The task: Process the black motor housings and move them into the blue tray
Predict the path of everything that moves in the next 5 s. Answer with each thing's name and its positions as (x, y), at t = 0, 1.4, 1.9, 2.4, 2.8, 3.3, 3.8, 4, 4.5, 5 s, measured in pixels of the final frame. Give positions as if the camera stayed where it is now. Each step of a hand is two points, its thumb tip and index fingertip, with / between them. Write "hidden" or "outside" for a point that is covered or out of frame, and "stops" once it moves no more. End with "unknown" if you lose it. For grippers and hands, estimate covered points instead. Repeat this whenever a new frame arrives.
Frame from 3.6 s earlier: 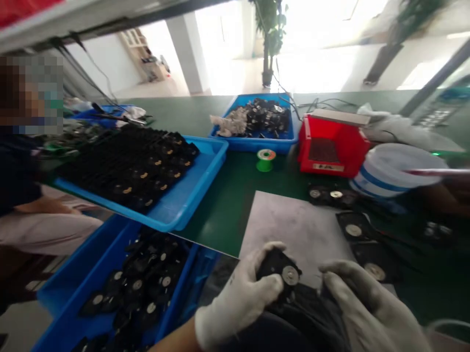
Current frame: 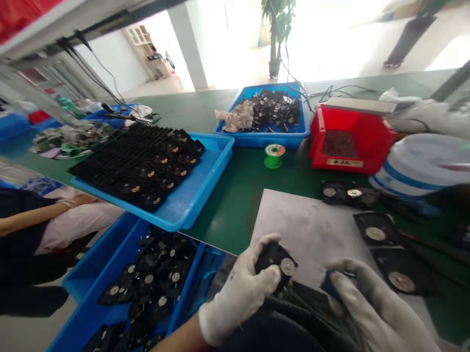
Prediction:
black motor housing with silver disc: (278, 264) (286, 277) (287, 278) (288, 277) (287, 277) (288, 277) (287, 283) (286, 286) stops
blue hand tool with metal tip: (332, 285) (313, 292) (314, 292) (315, 292) (318, 292) (352, 312) (343, 309) (342, 310) (341, 312) (329, 309)
left hand: (283, 270)/(280, 241) (293, 284)/(290, 254) (292, 282)/(289, 253) (293, 283)/(290, 254) (293, 283)/(290, 254) (293, 281)/(293, 253) (294, 289)/(296, 260) (293, 293)/(296, 262) (289, 297)/(295, 263) (289, 299)/(293, 264)
right hand: (336, 273)/(327, 274) (311, 275)/(304, 281) (311, 275)/(305, 282) (312, 275)/(306, 284) (311, 276)/(306, 284) (333, 269)/(331, 303) (321, 287)/(311, 294) (318, 288)/(311, 296) (316, 288)/(311, 297) (315, 291)/(311, 297)

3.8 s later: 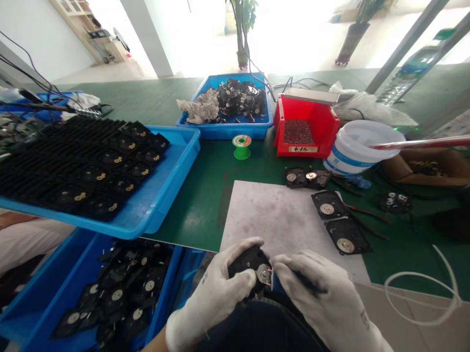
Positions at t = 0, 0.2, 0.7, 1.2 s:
blue hand tool with metal tip: (297, 278) (296, 279) (295, 281) (287, 281)
left hand: (259, 271)/(261, 243) (258, 274)/(261, 245) (254, 280)/(261, 247) (254, 281)/(260, 247)

